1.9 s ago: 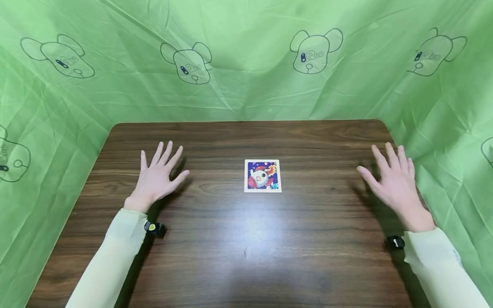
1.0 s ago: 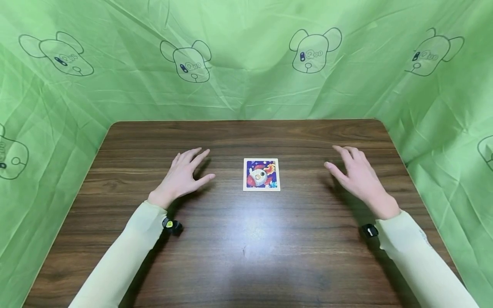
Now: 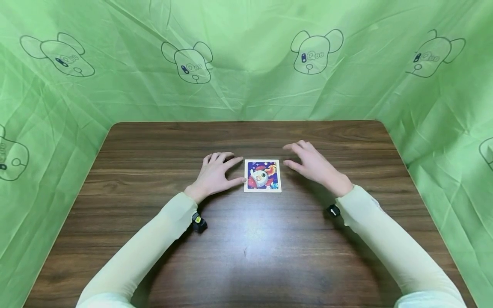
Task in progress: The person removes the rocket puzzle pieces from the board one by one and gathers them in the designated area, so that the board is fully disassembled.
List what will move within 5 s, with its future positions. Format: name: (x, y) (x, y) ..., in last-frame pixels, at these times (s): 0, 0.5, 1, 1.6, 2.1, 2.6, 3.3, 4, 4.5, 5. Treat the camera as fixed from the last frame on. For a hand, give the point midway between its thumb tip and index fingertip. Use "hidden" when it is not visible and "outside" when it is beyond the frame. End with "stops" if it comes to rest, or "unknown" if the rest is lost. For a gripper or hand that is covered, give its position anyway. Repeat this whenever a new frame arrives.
right hand: (284, 156) (262, 165) (251, 168) (251, 169) (251, 169) (251, 168) (250, 166) (250, 165) (251, 165) (254, 164)

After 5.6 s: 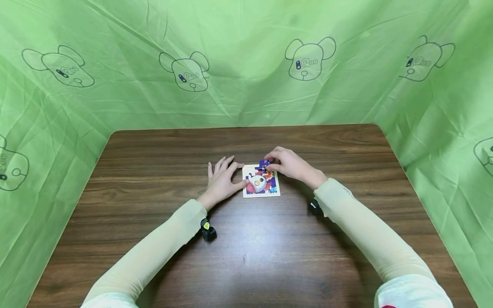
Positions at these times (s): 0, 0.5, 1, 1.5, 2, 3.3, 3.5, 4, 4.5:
purple corner puzzle piece: (264, 163) (277, 159) (288, 160) (291, 161) stops
right hand: (264, 164) (278, 160) (289, 161) (292, 162) (293, 162) (259, 174) stops

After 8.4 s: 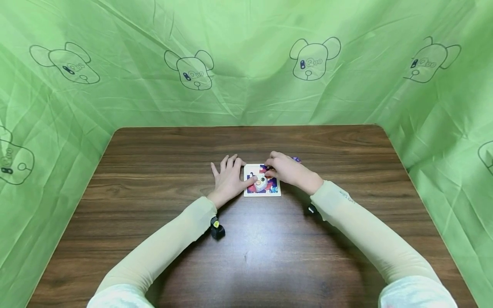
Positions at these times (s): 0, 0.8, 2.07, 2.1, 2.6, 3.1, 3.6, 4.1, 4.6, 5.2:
red and purple puzzle piece: (265, 169) (264, 169) (284, 164) (285, 164) (297, 162) (307, 160) stops
right hand: (264, 172) (263, 172) (285, 167) (286, 166) (299, 164) (309, 163) (308, 163) (310, 164) (310, 162) (300, 163)

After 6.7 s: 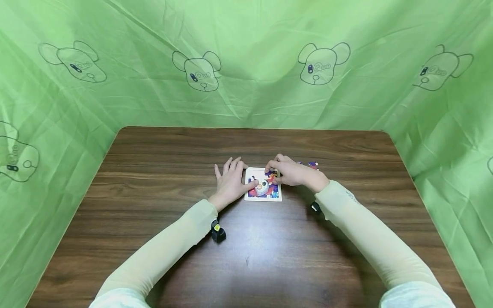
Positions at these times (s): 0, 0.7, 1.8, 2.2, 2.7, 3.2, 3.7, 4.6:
right hand: (269, 179) (269, 178) (275, 175) (276, 176) (276, 177) (276, 175) (278, 177) (282, 176)

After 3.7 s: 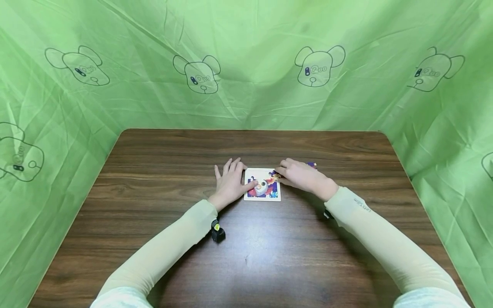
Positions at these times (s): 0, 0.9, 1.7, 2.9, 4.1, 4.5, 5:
purple and orange puzzle piece: (275, 175) (277, 175) (294, 174) (325, 168) stops
right hand: (276, 177) (280, 176) (297, 175) (328, 169) stops

